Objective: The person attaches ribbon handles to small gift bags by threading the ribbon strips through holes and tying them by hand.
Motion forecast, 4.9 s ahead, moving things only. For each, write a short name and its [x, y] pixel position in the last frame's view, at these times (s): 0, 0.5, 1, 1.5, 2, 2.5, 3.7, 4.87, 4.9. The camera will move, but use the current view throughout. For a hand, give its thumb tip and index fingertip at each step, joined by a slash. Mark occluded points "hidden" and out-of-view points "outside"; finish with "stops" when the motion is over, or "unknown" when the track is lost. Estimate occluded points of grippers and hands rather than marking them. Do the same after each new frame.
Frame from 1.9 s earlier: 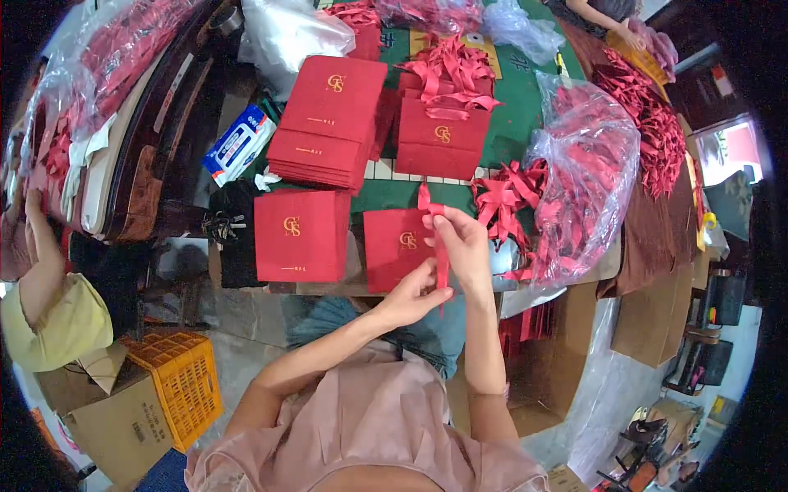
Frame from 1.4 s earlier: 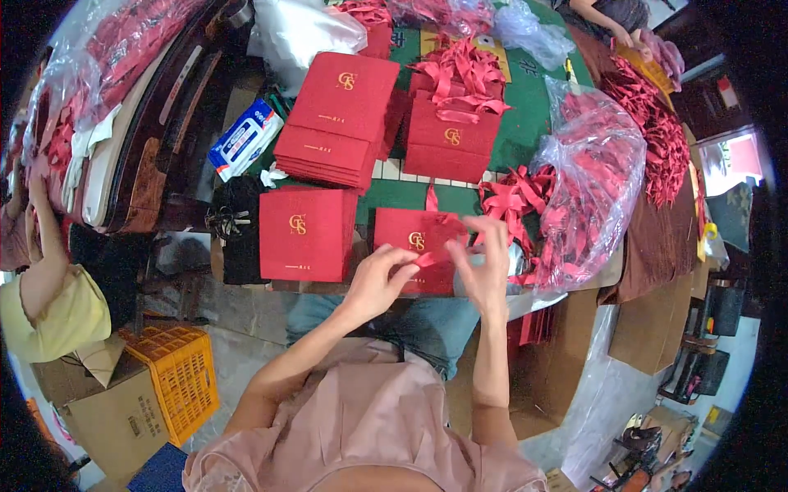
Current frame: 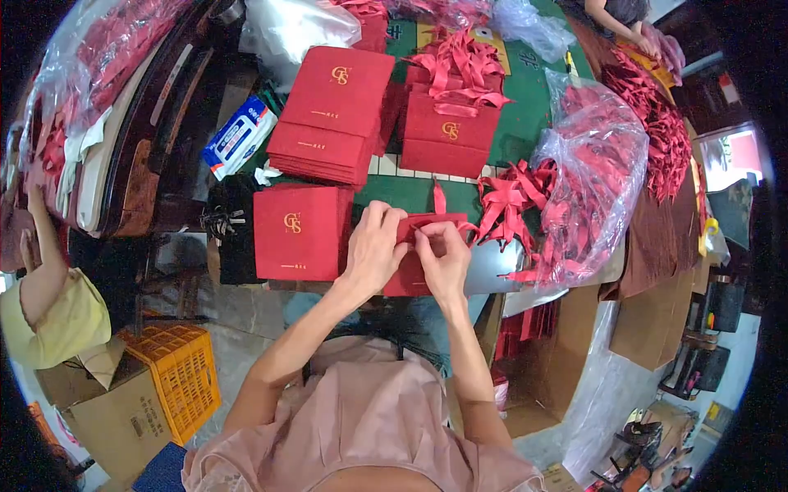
red gift bag with gold logo: [415, 255] [412, 258] [413, 258] [415, 264] [416, 271] [416, 273] [410, 277] [422, 248] [422, 249]
red satin ribbon strip: [452, 228] [452, 230] [452, 229] [436, 211] [431, 283] [432, 262] [430, 268] [455, 243] [456, 244]
left hand: [401, 246]/[401, 216] [396, 229]/[397, 223] [397, 232]/[401, 226] [411, 241]/[400, 230] [413, 248]/[409, 242] [406, 223]/[401, 214] [427, 231]/[422, 230] [403, 261]/[391, 210] [405, 263]/[386, 204]
right hand: [420, 235]/[425, 233] [416, 241]/[419, 240] [413, 244]/[419, 241] [430, 228]/[430, 222] [414, 232]/[414, 235] [449, 205]/[459, 207] [433, 221]/[428, 220] [478, 199]/[471, 195] [481, 197]/[474, 194]

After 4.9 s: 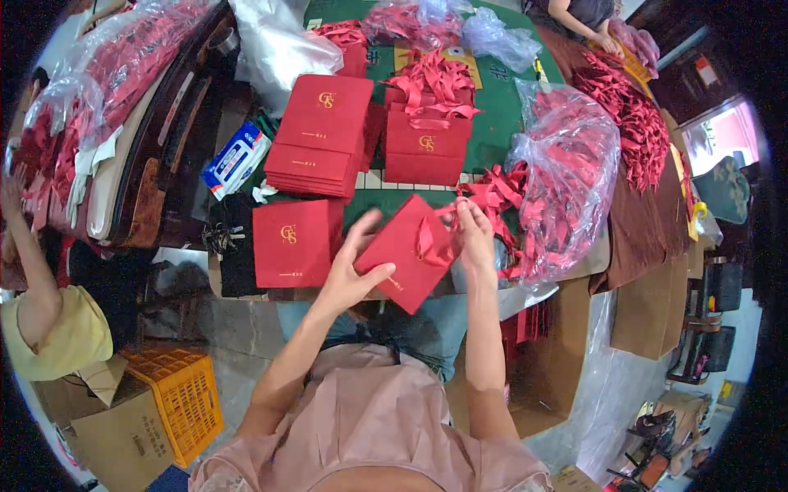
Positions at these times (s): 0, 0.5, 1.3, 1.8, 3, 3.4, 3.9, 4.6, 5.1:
red gift bag with gold logo: [409, 253] [393, 254] [404, 263] [402, 268] [399, 273] [402, 273] [398, 268] [397, 258] [397, 258]
red satin ribbon strip: [435, 239] [447, 205] [401, 198] stops
red satin ribbon strip: hidden hidden [472, 219] [457, 233] [431, 261] [432, 240] [437, 222] [436, 237] [411, 243]
left hand: [393, 266]/[372, 214] [387, 272]/[386, 253] [415, 285]/[409, 243] [405, 252]/[408, 227] [415, 259]/[416, 251] [423, 263]/[421, 255] [411, 240]/[406, 233] [422, 253]/[418, 223] [403, 244]/[407, 249]
right hand: [460, 203]/[454, 200] [462, 179]/[455, 176] [457, 243]/[459, 239] [423, 250]/[427, 247] [425, 245]/[427, 244] [433, 204]/[433, 206] [439, 226]/[432, 232] [419, 253]/[423, 235] [427, 236]/[419, 223]

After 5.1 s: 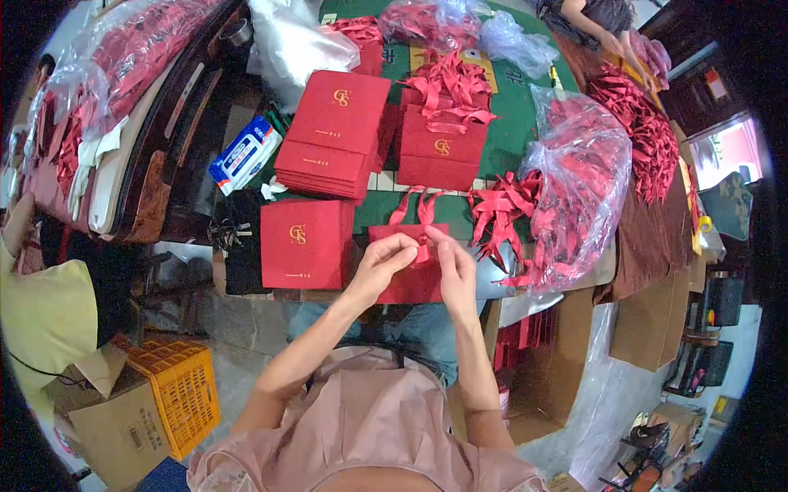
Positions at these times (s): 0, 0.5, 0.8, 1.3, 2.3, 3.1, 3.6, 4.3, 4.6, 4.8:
left hand: [415, 249]/[418, 254] [406, 252]/[407, 244] [406, 258]/[409, 256] [383, 249]/[380, 223] [386, 246]/[391, 237] [390, 246]/[395, 240] [393, 249]/[400, 244] [391, 251]/[390, 242] stops
right hand: [439, 242]/[431, 228] [423, 256]/[431, 251] [417, 266]/[421, 257] [408, 251]/[413, 249] [406, 252]/[414, 250] [407, 258]/[415, 256] stops

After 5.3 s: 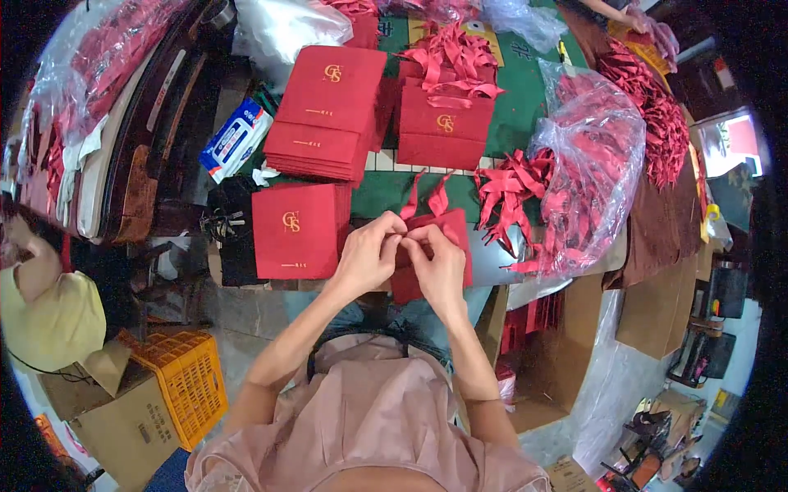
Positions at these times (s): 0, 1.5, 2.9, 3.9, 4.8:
red gift bag with gold logo: [420, 257] [413, 276] [415, 266] [441, 147] [440, 147]
red gift bag with gold logo: [294, 231] [294, 231] [294, 231] [294, 231] [363, 258]
red satin ribbon strip: [428, 193] [428, 193] [440, 205] [442, 95] [442, 95]
red satin ribbon strip: [437, 231] [425, 264] [450, 212] [443, 122] [443, 122]
red satin ribbon strip: hidden hidden hidden [493, 200] [458, 217]
left hand: [398, 237]/[398, 230] [406, 217]/[394, 198] [410, 274]/[396, 226] [422, 175]/[391, 124] [393, 234]/[384, 215]
right hand: [410, 240]/[414, 233] [424, 217]/[437, 216] [460, 168]/[456, 164] [479, 225]/[482, 219] [407, 240]/[409, 234]

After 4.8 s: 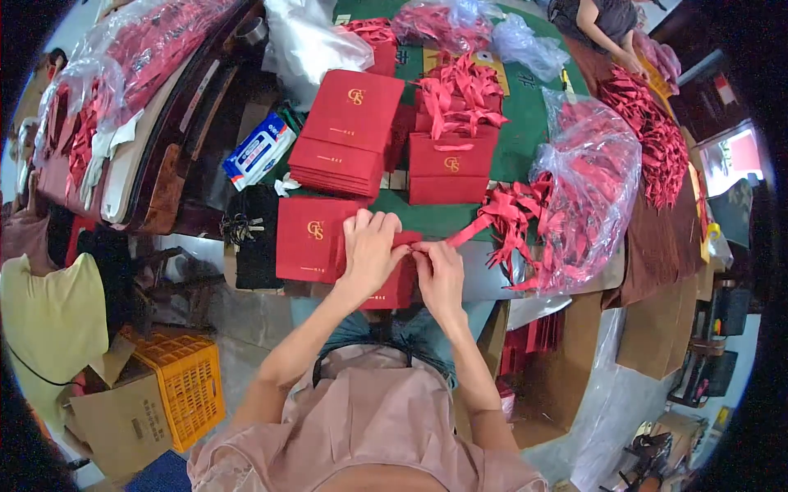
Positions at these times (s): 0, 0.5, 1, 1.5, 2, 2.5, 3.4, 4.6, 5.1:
red gift bag with gold logo: [374, 268] [388, 274] [403, 270] [402, 272] [404, 272] [411, 273] [405, 255] [405, 255] [412, 261]
red satin ribbon strip: [464, 234] [470, 232] [474, 232] [473, 233] [452, 276] [442, 245] [435, 232] [447, 235] [458, 233]
left hand: [403, 249]/[396, 230] [401, 240]/[406, 234] [417, 243]/[419, 238] [422, 246]/[416, 238] [429, 258]/[429, 255] [436, 261]/[431, 253] [446, 252]/[434, 225] [412, 264]/[408, 239] [404, 253]/[397, 217]
right hand: [416, 254]/[418, 248] [425, 256]/[428, 250] [431, 251]/[436, 249] [436, 244]/[436, 239] [438, 247]/[438, 248] [449, 208]/[448, 209] [439, 220]/[439, 215] [432, 268]/[440, 258] [428, 248]/[430, 241]

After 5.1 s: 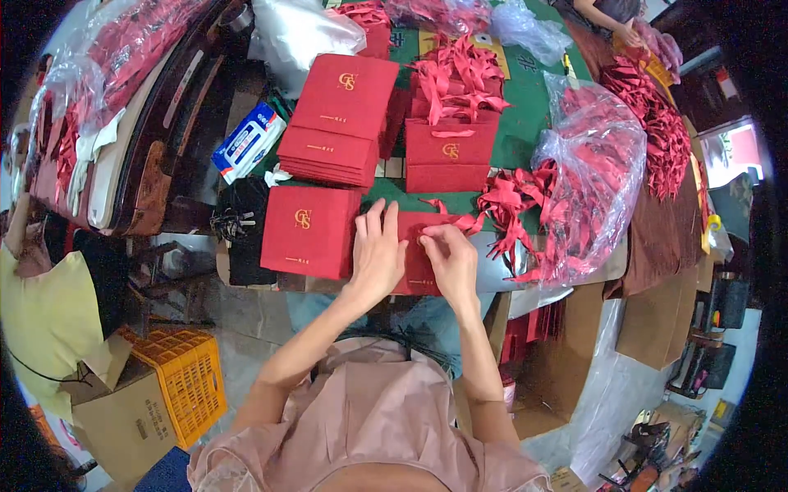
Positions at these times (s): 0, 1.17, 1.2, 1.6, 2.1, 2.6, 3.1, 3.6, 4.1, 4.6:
red gift bag with gold logo: [410, 253] [420, 267] [420, 267] [415, 262] [416, 262] [417, 277] stops
red satin ribbon strip: [457, 223] [458, 229] [458, 229] [457, 228] [455, 228] [432, 274] [424, 255] [426, 263] stops
left hand: [401, 243]/[393, 206] [393, 232]/[394, 225] [394, 232]/[394, 225] [397, 234]/[400, 229] [409, 235]/[401, 228] [415, 252]/[413, 244] [412, 245]/[406, 237] [416, 225]/[405, 214] [415, 220]/[414, 218] [424, 223]/[424, 223]
right hand: [426, 238]/[429, 231] [414, 245]/[423, 245] [414, 245]/[423, 245] [413, 244]/[422, 244] [417, 241]/[419, 231] [422, 239]/[424, 235] [427, 202]/[430, 203] [451, 227]/[469, 234] [442, 220]/[443, 214] [431, 223]/[428, 217]

